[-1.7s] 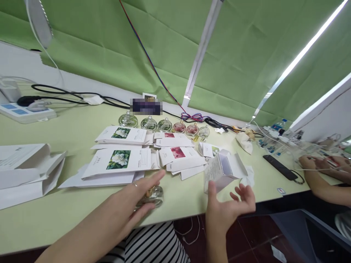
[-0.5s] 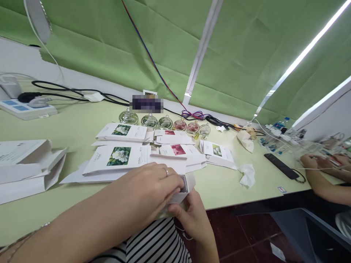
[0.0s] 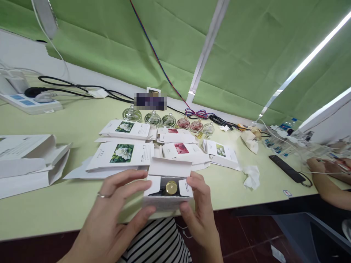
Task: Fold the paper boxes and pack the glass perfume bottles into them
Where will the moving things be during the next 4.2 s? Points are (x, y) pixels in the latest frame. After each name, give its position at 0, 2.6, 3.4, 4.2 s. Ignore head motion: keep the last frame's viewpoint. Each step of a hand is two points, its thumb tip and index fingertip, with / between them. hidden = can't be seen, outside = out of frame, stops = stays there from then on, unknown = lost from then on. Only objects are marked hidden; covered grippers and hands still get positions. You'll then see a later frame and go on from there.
small white box with yellow flower picture: (168, 196) (93, 99) (96, 98) (96, 98)
large white box with green jasmine picture: (26, 153) (26, 153) hidden (141, 206)
left hand: (144, 201)/(147, 182) (91, 85)/(81, 78) unknown
right hand: (185, 205)/(187, 181) (179, 199)/(172, 199) (182, 196)/(174, 195) (167, 229)/(178, 184)

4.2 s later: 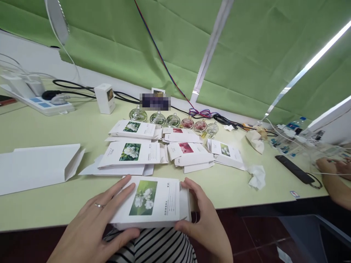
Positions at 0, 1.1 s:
left hand: (134, 225)/(133, 187) (140, 208)/(146, 193)
right hand: (173, 225)/(183, 182) (192, 215)/(192, 180)

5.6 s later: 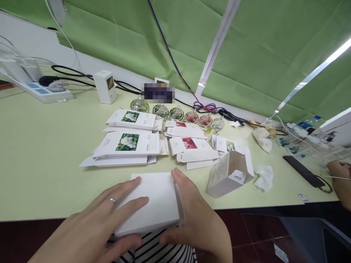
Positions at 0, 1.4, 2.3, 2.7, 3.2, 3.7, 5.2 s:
plain white cardboard box liner: (149, 203) (149, 200) (147, 204) (147, 207) (147, 202) (159, 168) (78, 217)
left hand: (137, 227)/(146, 198) (133, 217)/(142, 172) (130, 225)/(145, 178) (129, 224)/(147, 182) (136, 231)/(138, 174) (121, 227)/(127, 166) (49, 235)/(46, 182)
right hand: (158, 248)/(171, 173) (166, 238)/(179, 170) (169, 237)/(176, 175) (167, 242)/(167, 183) (168, 237)/(170, 181) (168, 202)/(193, 181) (118, 225)/(127, 196)

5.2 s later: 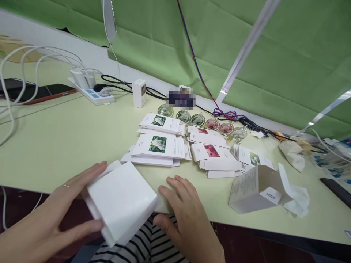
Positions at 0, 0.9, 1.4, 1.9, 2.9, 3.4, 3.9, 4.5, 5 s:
large white box with green jasmine picture: (257, 190) (257, 190) (257, 190) (257, 190) (257, 190) (257, 190) (260, 183) (253, 199) (244, 207)
plain white cardboard box liner: (122, 202) (174, 194) (173, 197) (174, 196) (180, 191) (177, 206) (221, 181) (276, 149) (295, 175)
left hand: (104, 211)/(102, 168) (156, 210)/(163, 193) (153, 211)/(163, 200) (152, 210)/(160, 201) (176, 253)/(170, 169) unknown
right hand: (152, 216)/(156, 191) (182, 230)/(188, 177) (180, 237)/(186, 181) (191, 234)/(192, 181) (171, 245)/(212, 178) (181, 230)/(210, 181) (245, 201)/(259, 163) (243, 213)/(246, 161) (238, 210)/(231, 191)

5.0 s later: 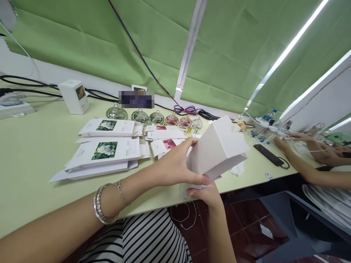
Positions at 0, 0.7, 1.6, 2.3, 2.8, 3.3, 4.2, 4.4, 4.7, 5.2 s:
large white box with green jasmine picture: (191, 186) (188, 189) (184, 187) (185, 183) (192, 173) (196, 174) (203, 159) (207, 159) stops
plain white cardboard box liner: (218, 149) (226, 147) (217, 147) (206, 150) (201, 168) (197, 165) (206, 153) (212, 154) hidden hidden
left hand: (212, 182)/(203, 146) (220, 182)/(207, 143) (214, 185)/(204, 144) (208, 185)/(200, 145) (199, 193)/(198, 146) (209, 185)/(204, 150) (195, 141)/(196, 158) (205, 152)/(207, 152) (211, 157)/(208, 148) (207, 168)/(204, 143)
right hand: (186, 191)/(187, 178) (187, 193)/(185, 171) (222, 166)/(236, 113) (212, 156)/(211, 128) (200, 181)/(195, 163) (180, 201)/(181, 182) (205, 170)/(203, 154) (210, 169)/(226, 153) (214, 169)/(222, 161) (210, 169)/(226, 164)

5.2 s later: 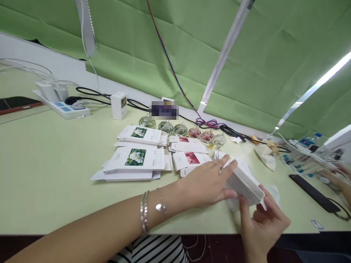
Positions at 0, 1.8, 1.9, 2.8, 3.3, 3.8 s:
large round pale green glass perfume bottle: (147, 122) (164, 208) (164, 208) (165, 206) stops
left hand: (238, 195)/(234, 163) (161, 127)/(161, 123) (156, 129)/(157, 127) (168, 159)/(172, 159) (170, 194)/(183, 196) (171, 196)/(179, 189)
right hand: (239, 196)/(260, 194) (166, 220)/(169, 203) (166, 221)/(169, 203) (169, 214)/(171, 197) (170, 213)/(171, 196) (172, 213)/(183, 184)

